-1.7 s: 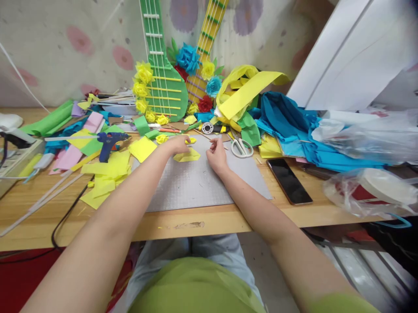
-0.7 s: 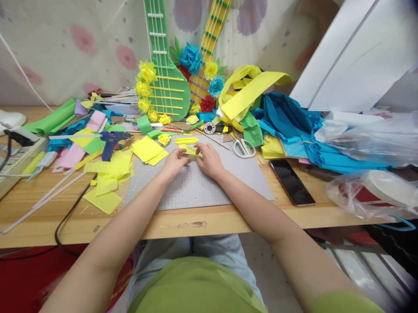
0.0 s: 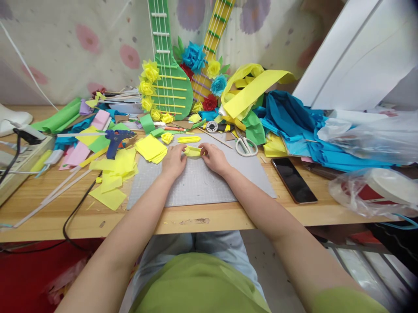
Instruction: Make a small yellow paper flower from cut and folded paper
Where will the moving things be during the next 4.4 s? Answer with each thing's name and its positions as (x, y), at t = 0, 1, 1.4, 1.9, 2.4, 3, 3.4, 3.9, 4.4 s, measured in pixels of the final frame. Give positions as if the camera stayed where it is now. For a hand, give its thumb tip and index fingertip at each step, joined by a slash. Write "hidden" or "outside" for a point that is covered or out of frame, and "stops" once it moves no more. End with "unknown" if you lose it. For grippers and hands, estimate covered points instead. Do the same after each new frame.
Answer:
left hand: (184, 157)/(187, 147) (186, 155)/(186, 151) (186, 156)/(185, 150) (187, 155)/(189, 155) (189, 156)/(188, 156) (178, 155)/(181, 150) (189, 152)/(188, 150) (190, 155)/(191, 151) (190, 156)/(189, 156)

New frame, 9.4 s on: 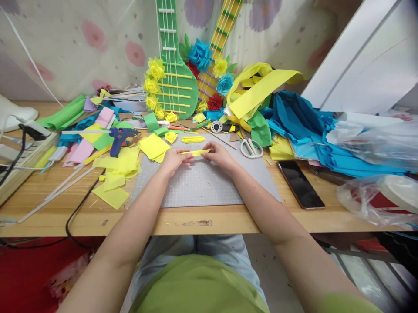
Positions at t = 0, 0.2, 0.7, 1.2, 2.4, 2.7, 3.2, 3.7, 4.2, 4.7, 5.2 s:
yellow paper piece: (197, 153) (197, 153) (202, 153) (201, 153) (201, 155) (200, 157) (203, 153) (206, 150) stops
left hand: (195, 154)/(191, 152) (195, 154)/(191, 152) (201, 159)/(199, 148) (209, 154)/(203, 150) (209, 158)/(204, 154) (209, 153)/(206, 155) (205, 150)/(201, 158) (204, 151)/(197, 160) (202, 153)/(196, 161) (209, 155)/(205, 156) (204, 151)/(202, 151)
right hand: (202, 155)/(205, 151) (202, 155)/(205, 151) (202, 155)/(205, 150) (201, 151)/(208, 142) (205, 144)/(211, 140) (203, 148)/(210, 141) (206, 145)/(216, 139) (210, 142)/(220, 140) stops

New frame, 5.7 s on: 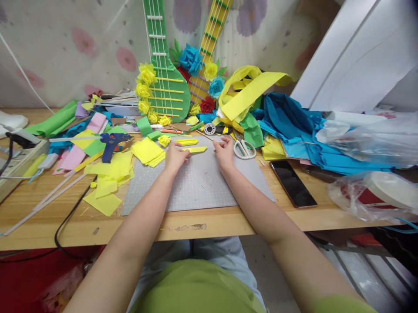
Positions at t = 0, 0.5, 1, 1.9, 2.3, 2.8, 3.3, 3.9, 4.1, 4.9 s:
yellow paper piece: hidden hidden (149, 151) (150, 151) (149, 151) (148, 149) (191, 160) stops
left hand: (189, 152)/(182, 144) (166, 145)/(163, 137) (150, 163)/(149, 154) (149, 162)/(151, 154) (149, 157)/(150, 154) (146, 143)/(147, 143) (199, 165)/(195, 160) (183, 162)/(183, 162) (181, 160)/(178, 154) (183, 158)/(175, 150)
right hand: (214, 141)/(222, 140) (212, 143)/(219, 141) (210, 145)/(216, 142) (210, 146)/(216, 142) (210, 146)/(216, 143) (209, 147)/(214, 141) (203, 161)/(195, 150) (202, 160)/(200, 153) (202, 158)/(201, 151) (202, 158)/(203, 148)

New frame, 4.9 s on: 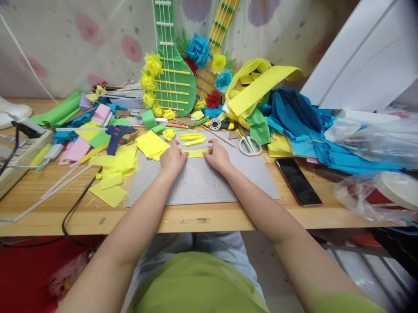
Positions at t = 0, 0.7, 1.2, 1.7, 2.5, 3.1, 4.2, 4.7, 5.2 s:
left hand: (187, 153)/(179, 145) (196, 155)/(190, 153) (197, 156)/(189, 152) (192, 156)/(188, 152) (190, 158)/(186, 152) (192, 159)/(189, 153) (188, 154)/(185, 147) (184, 152)/(182, 143) (184, 157)/(185, 157)
right hand: (206, 153)/(207, 143) (204, 153)/(208, 142) (210, 154)/(209, 140) (201, 153)/(199, 145) (201, 156)/(196, 149) (201, 156)/(192, 150) (200, 155)/(194, 146) (195, 158)/(192, 159) (194, 161)/(193, 161)

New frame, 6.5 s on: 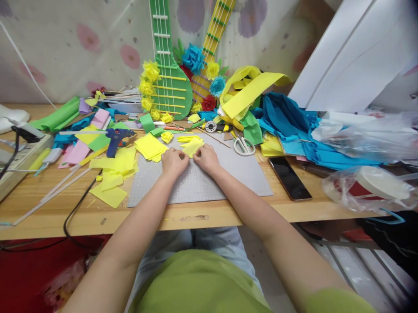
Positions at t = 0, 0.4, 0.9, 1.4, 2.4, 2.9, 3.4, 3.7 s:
yellow paper piece: (192, 147) (192, 147) (193, 147) (192, 148) (193, 152) (186, 152) stops
right hand: (196, 155)/(196, 157) (196, 155)/(196, 157) (197, 155)/(197, 153) (197, 155)/(197, 150) (203, 154)/(198, 148) (203, 154)/(198, 149) (196, 158)/(192, 152) (193, 156)/(191, 151)

